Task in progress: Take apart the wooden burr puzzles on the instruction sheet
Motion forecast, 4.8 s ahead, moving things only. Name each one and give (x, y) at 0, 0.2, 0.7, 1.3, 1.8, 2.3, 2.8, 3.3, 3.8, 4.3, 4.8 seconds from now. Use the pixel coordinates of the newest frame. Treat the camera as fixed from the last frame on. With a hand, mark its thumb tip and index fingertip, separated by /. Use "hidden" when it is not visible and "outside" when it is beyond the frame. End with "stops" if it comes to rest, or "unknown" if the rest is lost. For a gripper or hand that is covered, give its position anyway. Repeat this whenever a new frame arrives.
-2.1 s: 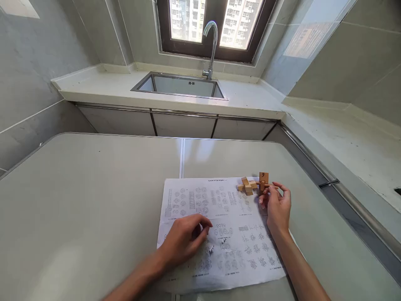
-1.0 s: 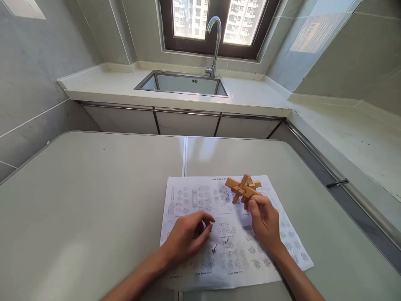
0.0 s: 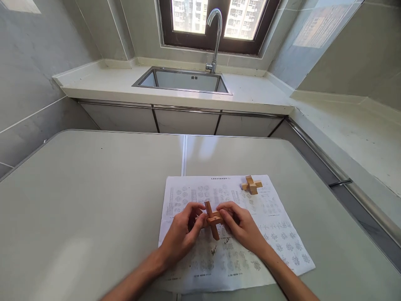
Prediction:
left hand: (205, 214)/(206, 212) (205, 214)/(206, 211) (202, 213)/(204, 206) (221, 248)/(207, 203) (220, 248)/(210, 207) (219, 249)/(211, 209) (221, 254)/(215, 211) (218, 245)/(210, 207) (212, 237)/(206, 204) (214, 238)/(206, 203) (215, 239)/(207, 204)
right hand: (222, 211)/(216, 212) (221, 210)/(216, 212) (216, 218)/(213, 212) (221, 218)/(221, 214) (219, 218)/(221, 214) (213, 240)/(219, 207) (214, 239)/(217, 210) (218, 231)/(223, 203) (224, 224)/(233, 194) (217, 236)/(218, 199) (216, 232)/(216, 202)

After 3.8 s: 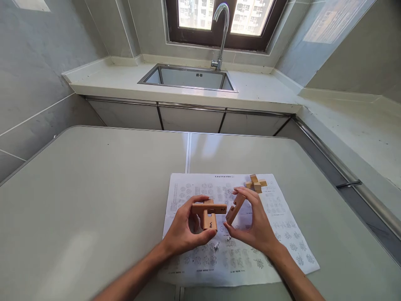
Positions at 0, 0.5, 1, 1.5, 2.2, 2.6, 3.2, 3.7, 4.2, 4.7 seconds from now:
left hand: (215, 232)/(209, 200) (216, 233)/(209, 199) (218, 234)/(210, 200) (220, 237)/(212, 201) (224, 246)/(213, 203) (224, 248)/(211, 201) (221, 258)/(209, 197) (218, 263)/(207, 201) (220, 261)/(206, 197) (212, 216)/(213, 219)
right hand: (226, 221)/(237, 191) (219, 232)/(221, 196) (219, 229)/(219, 198) (221, 224)/(220, 198) (229, 217)/(224, 217) (229, 216)/(225, 217) (228, 214)/(228, 218) (228, 213)/(228, 217) (231, 211)/(229, 213) (228, 219)/(223, 217)

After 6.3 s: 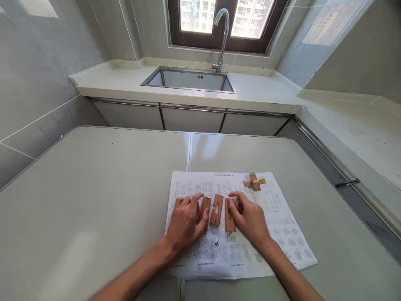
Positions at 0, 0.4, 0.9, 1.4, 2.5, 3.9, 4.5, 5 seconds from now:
dark wooden burr puzzle of flat slotted pieces: (217, 212) (213, 211) (205, 204) (185, 184) (180, 183) stops
light wooden burr puzzle of square notched bars: (254, 181) (254, 181) (254, 181) (254, 181) (254, 181) (247, 183) (214, 211) (215, 216)
left hand: (204, 209)/(205, 196) (217, 225)/(216, 201) (208, 212)/(211, 194) (191, 186)/(185, 171) (220, 237)/(217, 242) (217, 236)/(217, 241) (221, 230)/(216, 199) (222, 239)/(217, 199)
right hand: (229, 200)/(229, 200) (224, 205)/(222, 200) (223, 210)/(215, 202) (225, 203)/(219, 201) (234, 194)/(229, 195) (248, 185)/(246, 181) (226, 213)/(221, 218) (227, 217)/(220, 215)

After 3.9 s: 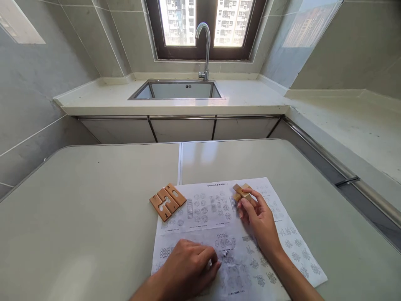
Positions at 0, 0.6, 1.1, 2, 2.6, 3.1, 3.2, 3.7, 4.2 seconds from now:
light wooden burr puzzle of square notched bars: (242, 195) (207, 233) (208, 239) (212, 249) (212, 247) (212, 244) (210, 241) (214, 252) (200, 229)
left hand: (214, 261)/(214, 268) (215, 256)/(209, 218) (217, 269)/(209, 219) (224, 281)/(216, 228) (224, 276)/(215, 227) (224, 271)/(213, 225) (222, 267)/(211, 224) (227, 293)/(218, 233) (197, 238)/(197, 210)
right hand: (242, 198)/(241, 193) (219, 237)/(215, 242) (220, 242)/(214, 239) (212, 250)/(217, 245) (214, 250)/(218, 245) (212, 244)/(216, 240) (211, 245)/(210, 232) (231, 247)/(205, 222) (207, 257)/(210, 225)

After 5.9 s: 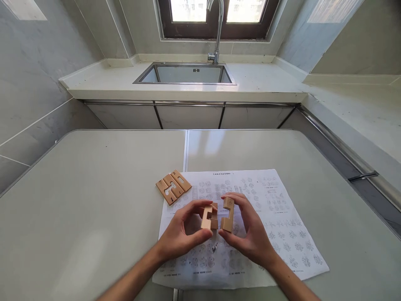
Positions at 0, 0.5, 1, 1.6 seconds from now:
light wooden burr puzzle of square notched bars: (217, 217) (215, 214) (212, 215) (206, 219)
right hand: (219, 228)/(223, 200) (225, 218)/(224, 198) (222, 226)/(215, 195) (217, 228)/(209, 202)

